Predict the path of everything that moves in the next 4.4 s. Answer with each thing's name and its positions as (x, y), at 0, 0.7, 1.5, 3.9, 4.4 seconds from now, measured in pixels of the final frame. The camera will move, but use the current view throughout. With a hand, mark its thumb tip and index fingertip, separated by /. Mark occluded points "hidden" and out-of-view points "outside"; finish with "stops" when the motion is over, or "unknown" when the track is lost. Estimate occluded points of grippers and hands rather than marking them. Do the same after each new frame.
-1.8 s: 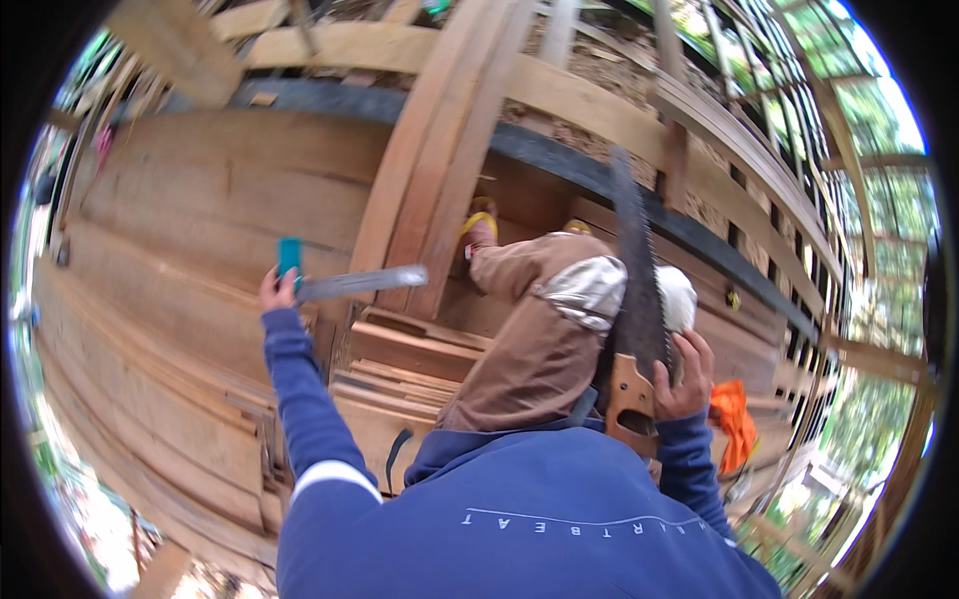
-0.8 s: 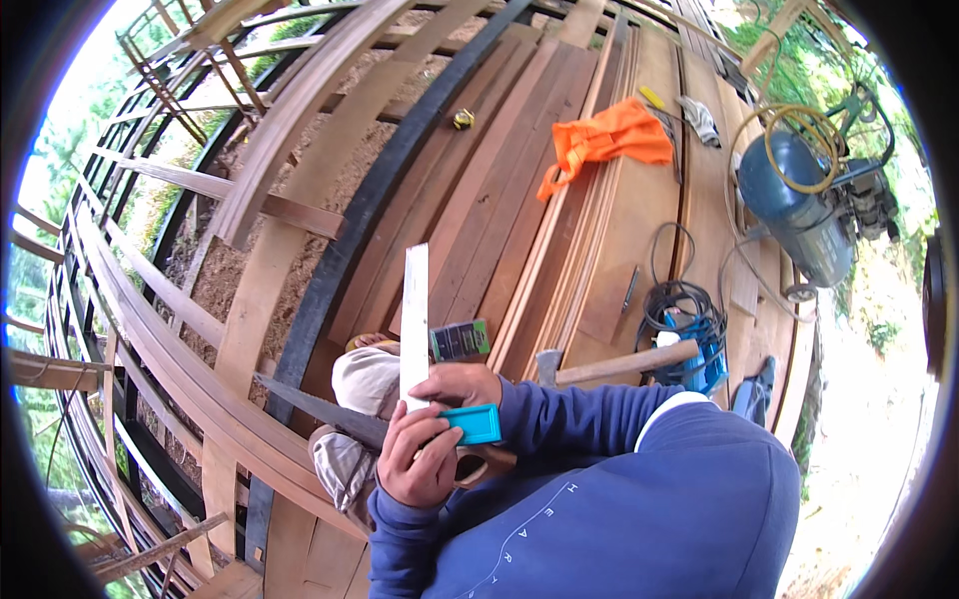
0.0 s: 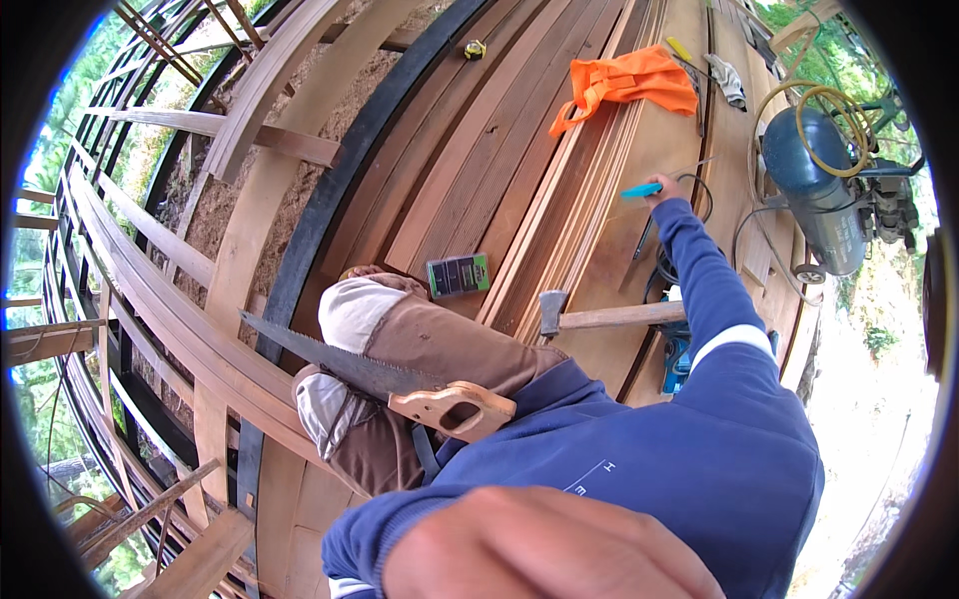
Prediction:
hand saw with wooden handle: (382, 380) (382, 380) (373, 386) (360, 401) (333, 417)
left hand: outside (627, 522)/(674, 486) (253, 341)/(269, 338) (286, 325)/(307, 336) (234, 378)/(257, 382)
right hand: (641, 190)/(645, 183) (662, 210)/(658, 180) (679, 215)/(664, 185) (668, 91)/(681, 99) (660, 113)/(674, 113)

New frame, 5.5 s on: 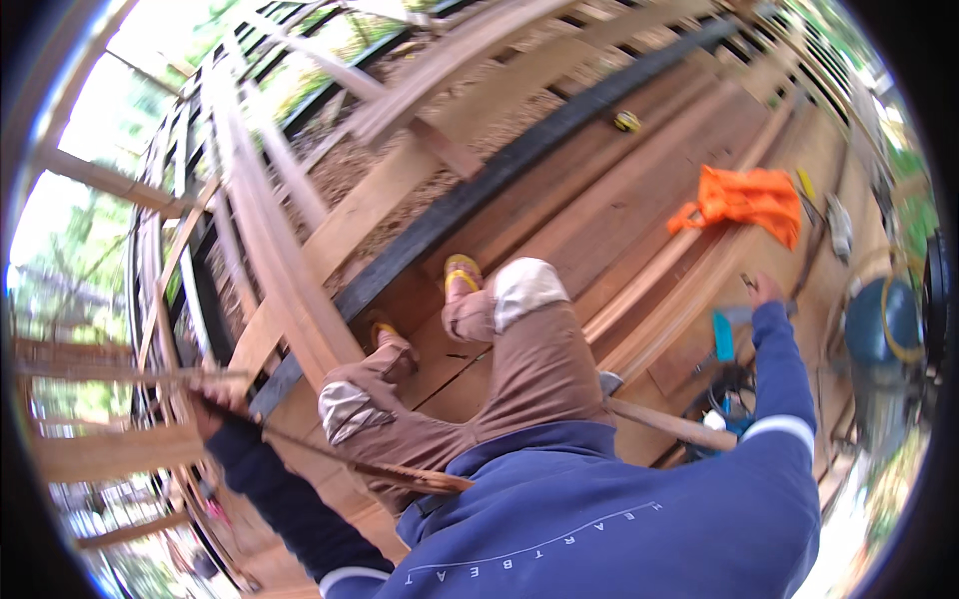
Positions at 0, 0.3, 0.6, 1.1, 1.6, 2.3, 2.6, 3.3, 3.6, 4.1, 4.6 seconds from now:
hand saw with wooden handle: (333, 454) (298, 341) (290, 362) (293, 356) (291, 359) (292, 359) (289, 361) (314, 334) (315, 331) (318, 330) (325, 323)
small gray metal saw-setting tool: (748, 282) (674, 241) (480, 325) (302, 371) (285, 357) (274, 374) (272, 378) (290, 354) (301, 355) (300, 350) (297, 344)
left hand: (182, 390)/(194, 391) (214, 281)/(229, 273) (228, 309)/(267, 314) (232, 315)/(277, 325) (235, 318)/(281, 330) (238, 326)/(291, 332) (236, 327)/(293, 334) (262, 312)/(307, 293) (263, 313)/(312, 306) (264, 311)/(312, 300) (285, 304)/(320, 296)
right hand: (745, 283)/(752, 280) (679, 239)/(679, 223) (490, 316)/(481, 279) (305, 359)/(295, 327) (298, 356)/(278, 319) (299, 372)/(276, 360) (300, 372)/(272, 364) (309, 354)/(297, 342) (311, 352)/(312, 345) (309, 346)/(313, 339) (306, 344)/(307, 331)

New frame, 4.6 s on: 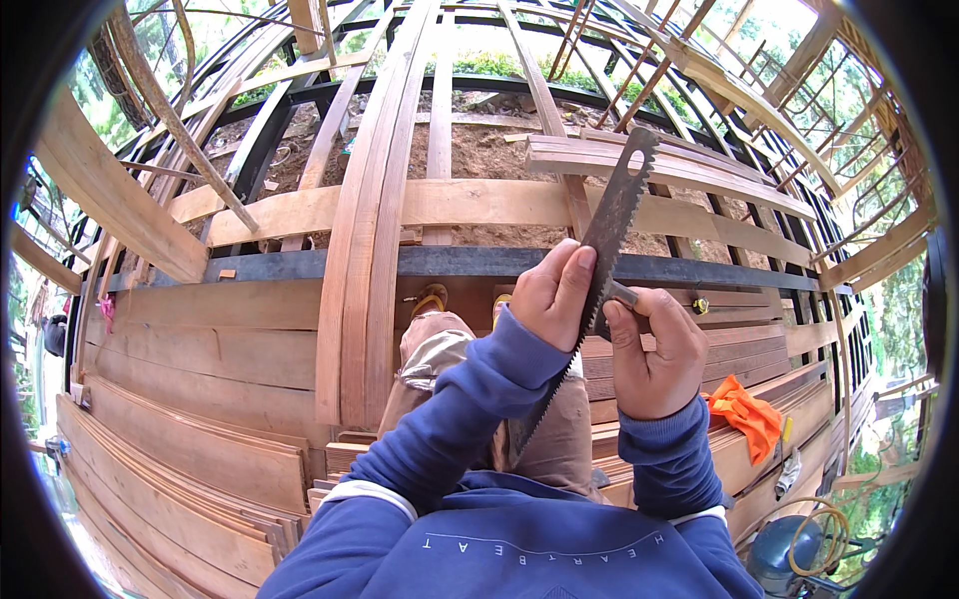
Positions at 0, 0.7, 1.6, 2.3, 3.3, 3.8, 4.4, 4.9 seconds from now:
hand saw with wooden handle: (592, 297) (584, 315) (575, 317) (522, 299) (553, 305) (580, 309) (644, 315) (635, 312)
small gray metal saw-setting tool: (616, 301) (628, 302) (619, 296) (590, 312) (607, 304) (621, 300) (685, 330) (673, 325)
left hand: (585, 254)/(595, 272) (601, 292)/(616, 285) (592, 284)/(607, 283) (504, 223)/(528, 279) (548, 250)/(563, 291) (583, 266)/(603, 278) (652, 324)/(657, 310) (645, 330)/(651, 305)
right hand: (614, 306)/(626, 299) (627, 303)/(638, 303) (616, 302)/(624, 305) (589, 328)/(601, 315) (612, 317)/(625, 304) (627, 312)/(639, 296) (686, 332)/(695, 319) (673, 326)/(683, 326)

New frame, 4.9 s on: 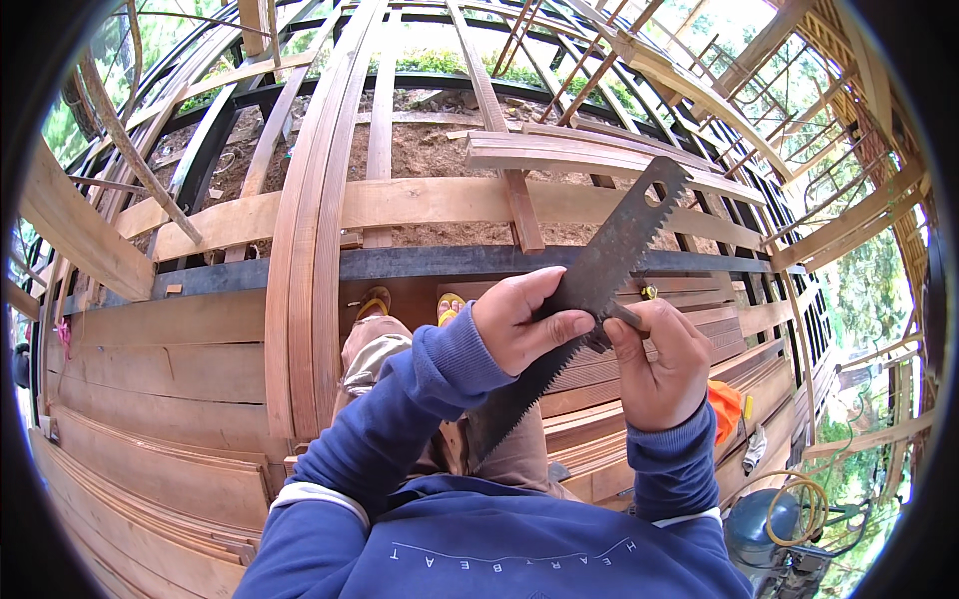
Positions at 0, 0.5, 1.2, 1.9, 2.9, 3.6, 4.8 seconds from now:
hand saw with wooden handle: (575, 307) (565, 304) (497, 305) (478, 319) (471, 322) (492, 326) (516, 327)
small gray metal saw-setting tool: (616, 319) (604, 318) (583, 325) (556, 323) (539, 334) (541, 332) (569, 328)
left hand: (586, 326)/(592, 299) (580, 319)/(578, 299) (494, 259)/(526, 282) (464, 254)/(482, 309) (452, 261)/(473, 323) (483, 285)/(507, 317) (520, 293)/(561, 299)
right hand: (616, 320)/(626, 319) (605, 319)/(613, 320) (587, 331)/(599, 322) (557, 338)/(572, 327) (543, 348)/(554, 335) (549, 343)/(560, 330) (580, 346)/(593, 327)

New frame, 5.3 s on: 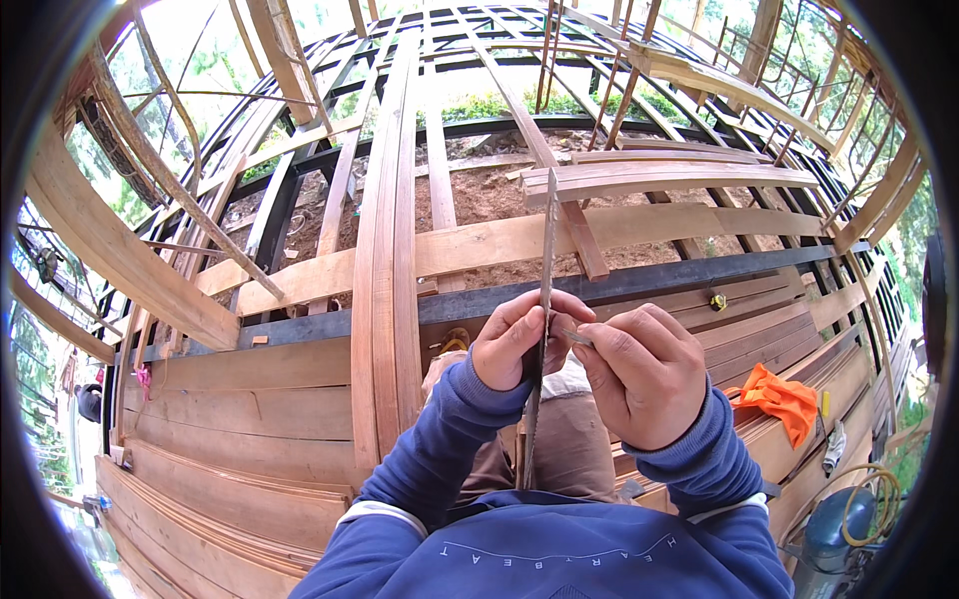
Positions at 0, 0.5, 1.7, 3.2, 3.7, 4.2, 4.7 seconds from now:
hand saw with wooden handle: (541, 338) (547, 339) (608, 337) (607, 332) (598, 332) (592, 331) (518, 333)
small gray metal saw-setting tool: (569, 331) (572, 342) (646, 334) (650, 332) (637, 333) (631, 333) (605, 345)
left hand: (534, 307)/(585, 308) (542, 305)/(585, 310) (613, 328)/(614, 333) (626, 350)/(625, 328) (618, 348)/(616, 328) (610, 344)/(613, 325) (495, 271)/(528, 323)
right hand: (589, 352)/(593, 332) (590, 358)/(589, 331) (651, 339)/(657, 323) (648, 336)/(657, 329) (634, 334)/(648, 334) (629, 336)/(642, 334) (615, 346)/(624, 338)

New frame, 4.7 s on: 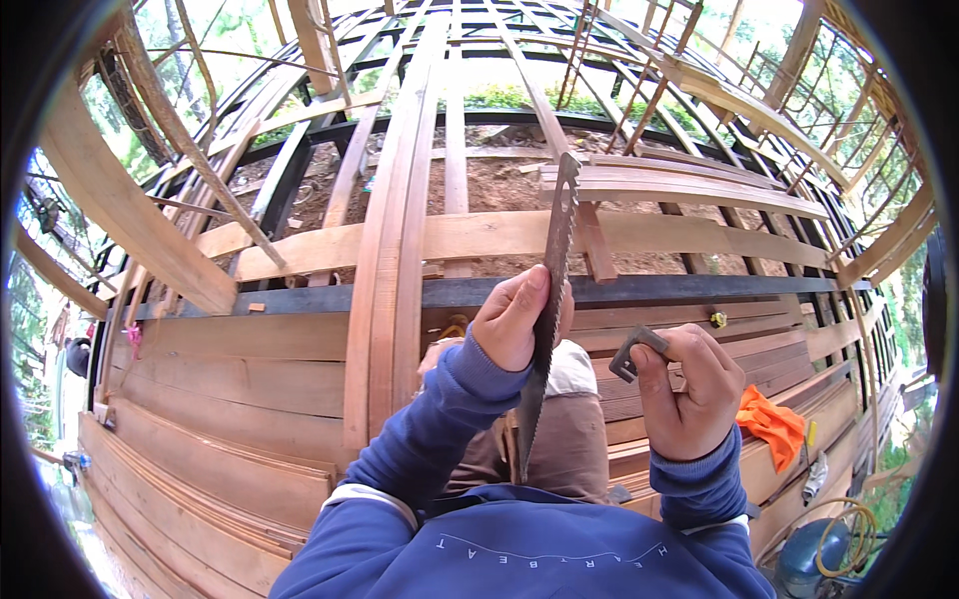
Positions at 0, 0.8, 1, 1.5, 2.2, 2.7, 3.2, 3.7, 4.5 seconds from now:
hand saw with wooden handle: (545, 326) (545, 332) (546, 332) (555, 334) (632, 333) (636, 333) (623, 331) (605, 333) (510, 321)
small gray metal saw-setting tool: (634, 347) (620, 336) (614, 332) (602, 329) (681, 332) (682, 333) (668, 332) (650, 323) (618, 351)
left hand: (530, 260)/(554, 317) (530, 262)/(554, 322) (529, 262)/(553, 322) (541, 264)/(571, 319) (642, 336)/(659, 308) (652, 346)/(653, 323) (642, 344)/(645, 321) (620, 325)/(633, 311) (487, 237)/(512, 283)
right hand: (643, 349)/(653, 342) (620, 350)/(632, 338) (615, 346)/(630, 337) (611, 336)/(618, 319) (682, 334)/(691, 321) (677, 335)/(686, 330) (665, 334)/(674, 336) (653, 327)/(659, 326) (624, 353)/(629, 352)

